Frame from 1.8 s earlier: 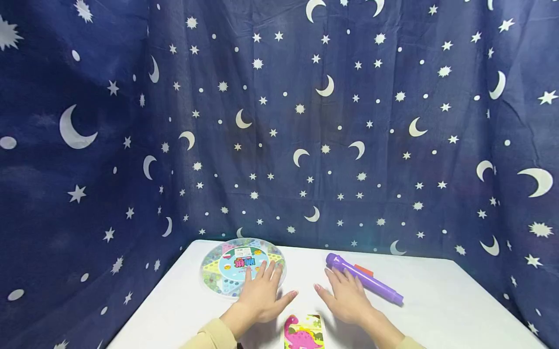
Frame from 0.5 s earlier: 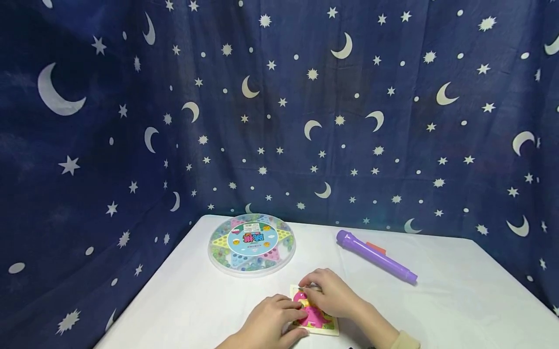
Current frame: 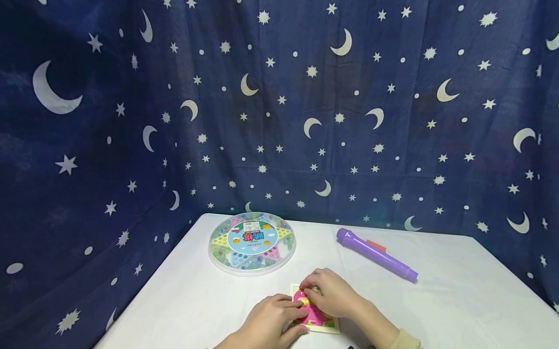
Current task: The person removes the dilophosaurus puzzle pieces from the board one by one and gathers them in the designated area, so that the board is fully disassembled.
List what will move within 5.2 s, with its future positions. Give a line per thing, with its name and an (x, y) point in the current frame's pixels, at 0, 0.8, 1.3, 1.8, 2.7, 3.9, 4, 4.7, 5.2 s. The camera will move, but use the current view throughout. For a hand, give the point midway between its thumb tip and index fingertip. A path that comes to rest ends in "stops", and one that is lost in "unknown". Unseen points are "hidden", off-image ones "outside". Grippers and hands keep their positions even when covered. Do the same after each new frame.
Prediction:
puzzle piece with pink dinosaur head: (300, 293) (299, 294) (300, 293) (299, 291) (307, 285) (339, 278) (340, 278) (348, 277) (350, 278)
right hand: (303, 294) (306, 296) (306, 294) (305, 292) (309, 287) (341, 276) (343, 276) (350, 275) (353, 275)

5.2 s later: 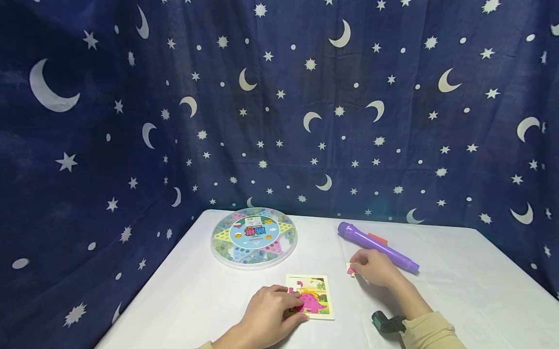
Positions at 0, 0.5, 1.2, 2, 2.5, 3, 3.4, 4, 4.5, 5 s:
right hand: (354, 268) (353, 269) (349, 268) (320, 272) (310, 285) (314, 289) stops

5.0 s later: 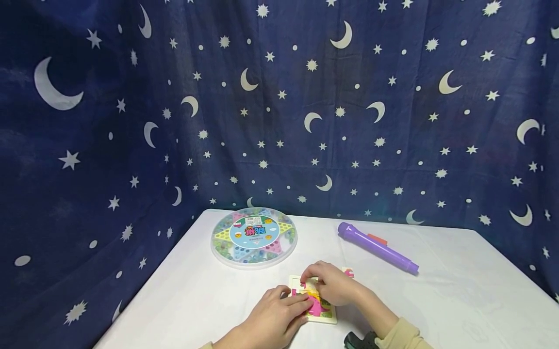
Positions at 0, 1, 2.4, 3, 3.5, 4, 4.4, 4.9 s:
cream puzzle piece with pink patch: (307, 285) (311, 279) (350, 268) (364, 274) (365, 275) (363, 275) (369, 277) (369, 277)
right hand: (313, 288) (315, 284) (353, 269) (366, 273) (369, 274) (368, 274) (356, 268) (339, 272)

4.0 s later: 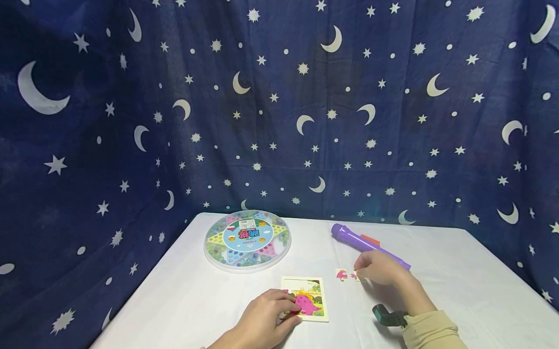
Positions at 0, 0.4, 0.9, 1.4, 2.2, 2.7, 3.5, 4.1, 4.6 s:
puzzle piece with green foliage: (314, 286) (314, 286) (314, 286) (314, 286) (315, 286) (314, 286) (314, 286) (316, 284) (333, 272)
right hand: (361, 275) (349, 269) (332, 273) (324, 277) (312, 285) (312, 285) (312, 285) (315, 283) (335, 269)

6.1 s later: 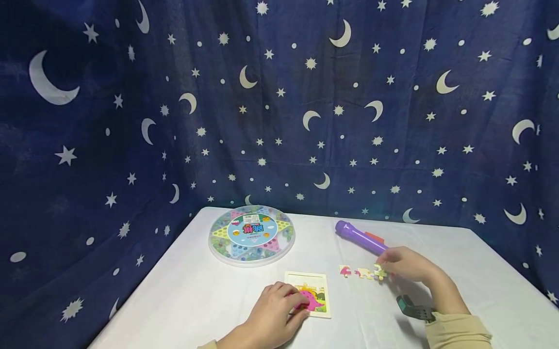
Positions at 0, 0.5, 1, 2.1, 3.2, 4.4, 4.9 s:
left hand: (311, 313) (311, 312) (309, 313) (291, 291) (296, 293) unknown
right hand: (383, 267) (389, 270) (387, 273) (363, 257) (312, 277) (303, 290) (300, 292)

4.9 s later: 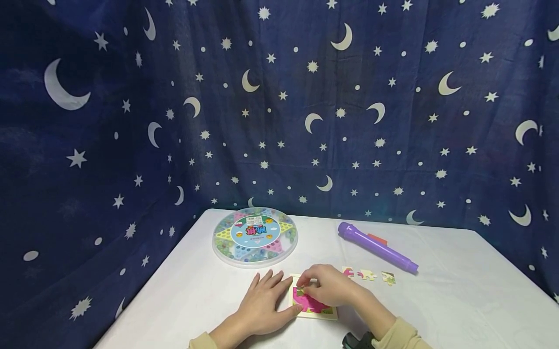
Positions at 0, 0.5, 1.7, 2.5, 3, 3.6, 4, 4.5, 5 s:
puzzle piece with pink dinosaur neck: (298, 293) (299, 292) (300, 291) (300, 291) (304, 287) (314, 282) (323, 278) (335, 277) (344, 282)
right hand: (303, 293) (303, 296) (305, 293) (303, 294) (308, 289) (317, 283) (327, 278) (339, 277) (346, 283)

